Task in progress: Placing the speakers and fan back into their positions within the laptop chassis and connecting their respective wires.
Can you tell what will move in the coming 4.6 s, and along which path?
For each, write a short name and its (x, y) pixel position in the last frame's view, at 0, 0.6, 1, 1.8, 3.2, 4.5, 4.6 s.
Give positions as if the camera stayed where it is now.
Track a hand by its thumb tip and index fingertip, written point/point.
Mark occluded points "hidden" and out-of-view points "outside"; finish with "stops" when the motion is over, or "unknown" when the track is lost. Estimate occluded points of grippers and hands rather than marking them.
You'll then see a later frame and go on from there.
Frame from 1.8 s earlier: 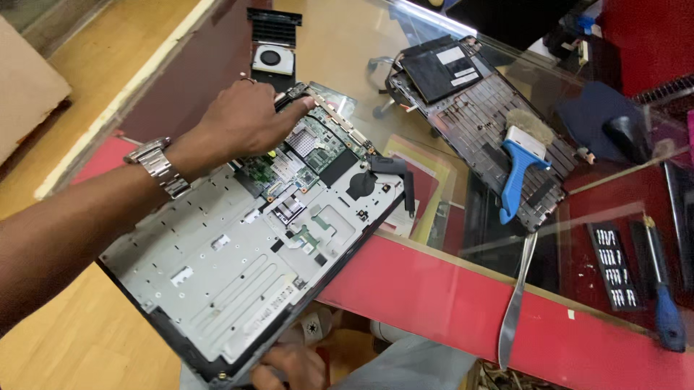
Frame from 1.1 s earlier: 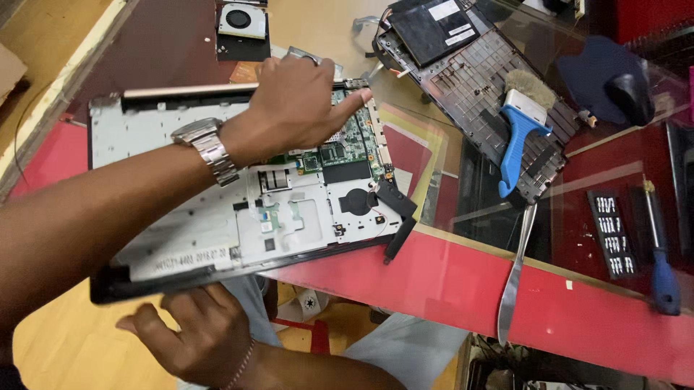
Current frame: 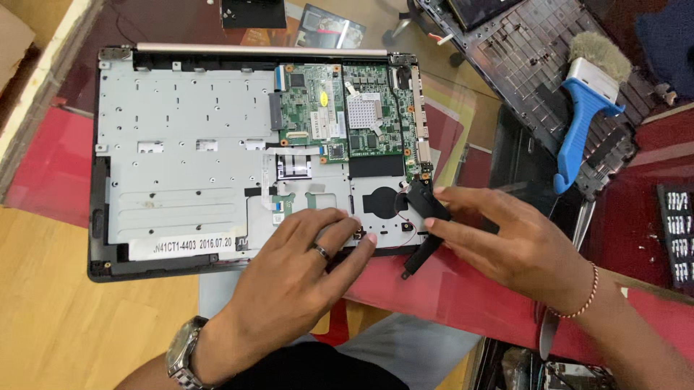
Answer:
black L-shaped speaker: (434, 220) (466, 219) (439, 210) (406, 213) (478, 265) (459, 263) (459, 263)
left hand: (343, 250)/(370, 234) (356, 257)/(389, 241) (358, 261)/(391, 241) (355, 243)/(361, 239) (389, 253)/(403, 242) (371, 279)/(371, 262) (373, 279)/(371, 262)
right hand: (448, 241)/(431, 222) (480, 225)/(474, 223) (441, 215)/(445, 210) (426, 221)/(417, 216) (500, 283)/(490, 278) (436, 240)/(436, 230) (434, 239)/(438, 229)

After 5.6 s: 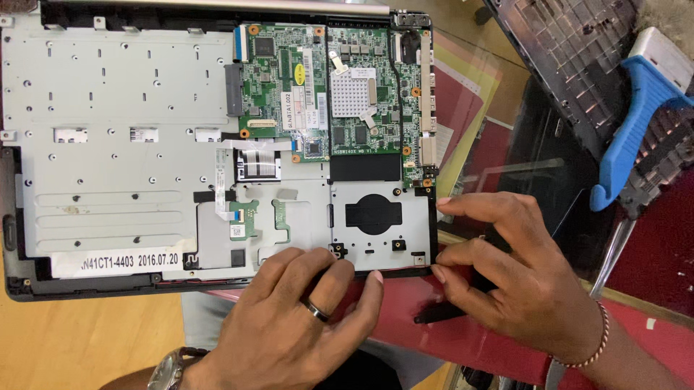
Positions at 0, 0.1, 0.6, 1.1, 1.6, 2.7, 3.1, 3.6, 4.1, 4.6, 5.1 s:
left hand: (351, 299)/(376, 277) (347, 300)/(378, 276) (390, 304)/(382, 276) (405, 301)/(387, 272) (421, 306)/(398, 275) (445, 311)/(423, 269) (417, 317)/(402, 277) (425, 307)/(420, 272) (431, 308)/(427, 266) (416, 308)/(407, 275) (435, 302)/(414, 274)
right hand: (436, 263)/(448, 260) (438, 263)/(450, 261) (440, 265)/(455, 264) (440, 262)/(454, 257) (444, 264)/(453, 259) (444, 253)/(445, 246) (448, 252)/(450, 247) (455, 252)/(450, 255) (447, 252)/(444, 267) (445, 256)/(443, 271) (444, 262)/(441, 266)

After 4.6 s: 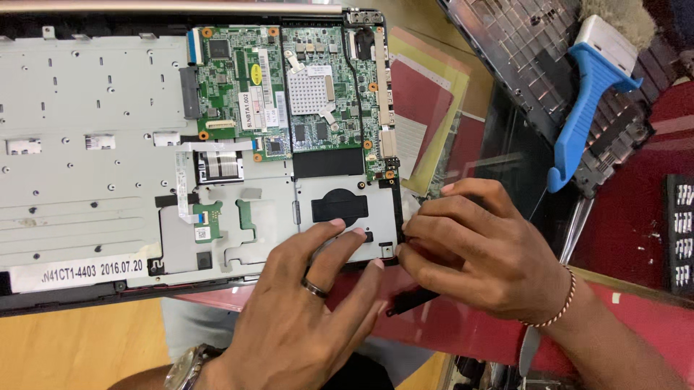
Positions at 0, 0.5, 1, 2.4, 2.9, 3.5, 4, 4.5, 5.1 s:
left hand: (384, 297)/(371, 264) (399, 289)/(379, 263) (393, 297)/(377, 265) (378, 278)/(380, 260) (387, 293)/(381, 263) (397, 297)/(380, 262) (399, 298)/(383, 261) (390, 314)/(379, 280) (342, 315)/(328, 280)
right hand: (407, 243)/(407, 258) (407, 249)/(404, 254) (411, 252)/(406, 255) (411, 264)/(405, 260) (407, 253)/(406, 256) (429, 242)/(414, 245) (407, 242)/(408, 250) (407, 251)/(408, 238) (407, 257)/(396, 212)

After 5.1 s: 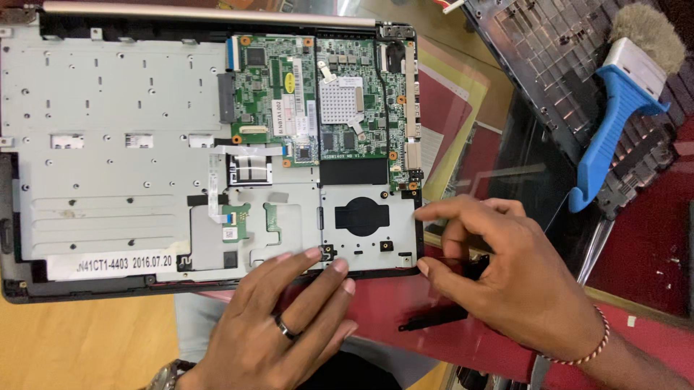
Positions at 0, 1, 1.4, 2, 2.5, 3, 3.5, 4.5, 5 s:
left hand: (359, 321)/(347, 286) (400, 305)/(402, 274) (380, 297)/(401, 275) (402, 305)/(403, 275) (412, 302)/(400, 276) (414, 292)/(401, 274) (393, 293)/(408, 268) (399, 297)/(396, 275) (400, 300)/(402, 276)
right hand: (424, 268)/(416, 222) (429, 265)/(435, 266) (423, 257)/(431, 259) (433, 246)/(418, 264) (426, 256)/(433, 265) (432, 248)/(434, 258) (420, 260)/(437, 269) (424, 267)/(435, 273) (504, 239)/(484, 237)

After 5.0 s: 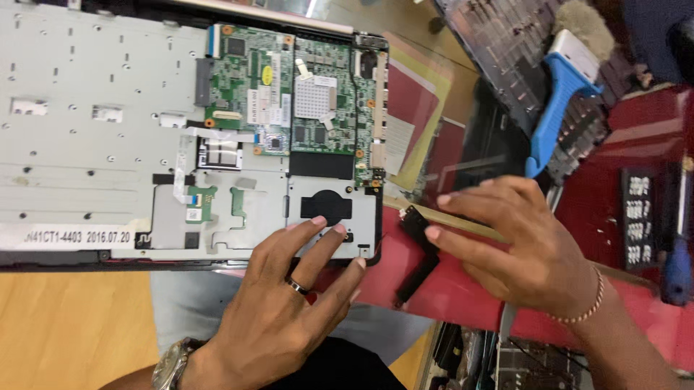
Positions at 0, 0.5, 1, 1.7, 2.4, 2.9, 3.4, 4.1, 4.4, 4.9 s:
black L-shaped speaker: (425, 249) (426, 258) (439, 272) (372, 242) (370, 240) (371, 241) (360, 242) stops
left hand: (356, 289)/(359, 265) (357, 296)/(355, 266) (354, 300)/(352, 267) (343, 302)/(340, 268) (295, 284)/(309, 270) (297, 270)/(304, 261) (288, 265)/(289, 248) (289, 265)/(281, 249) (287, 269)/(284, 257) (284, 267)/(290, 255)
right hand: (452, 237)/(434, 233) (405, 318)/(409, 274) (431, 324)/(432, 289) (350, 296)/(353, 266) (349, 299)/(355, 263) (379, 263)/(383, 247) (377, 259)/(372, 246) (379, 255)/(366, 243) (386, 255)/(370, 243) (381, 252)/(373, 240)

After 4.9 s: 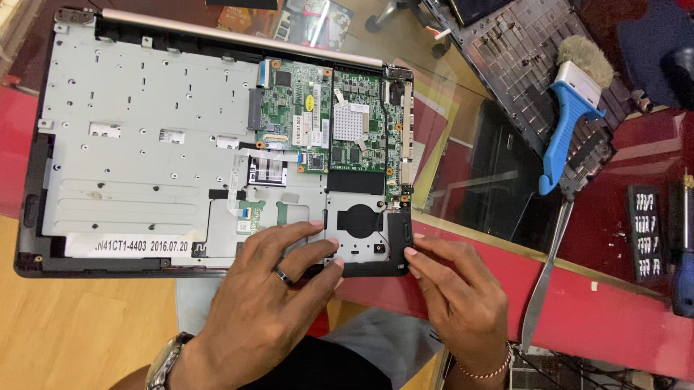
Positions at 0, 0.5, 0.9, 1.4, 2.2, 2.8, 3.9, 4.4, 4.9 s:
left hand: (329, 276)/(336, 264) (335, 281)/(342, 274) (355, 272)/(351, 241) (384, 233)/(364, 207) (383, 215)/(366, 220) (382, 213)/(370, 205) (384, 212)/(371, 196) stops
right hand: (414, 264)/(407, 253) (418, 262)/(412, 253) (410, 271)/(415, 256) (419, 271)/(424, 238) (415, 205)/(412, 191) (407, 207)/(405, 194) (399, 205)/(403, 195) (399, 208)/(398, 195) (395, 206)/(396, 195)

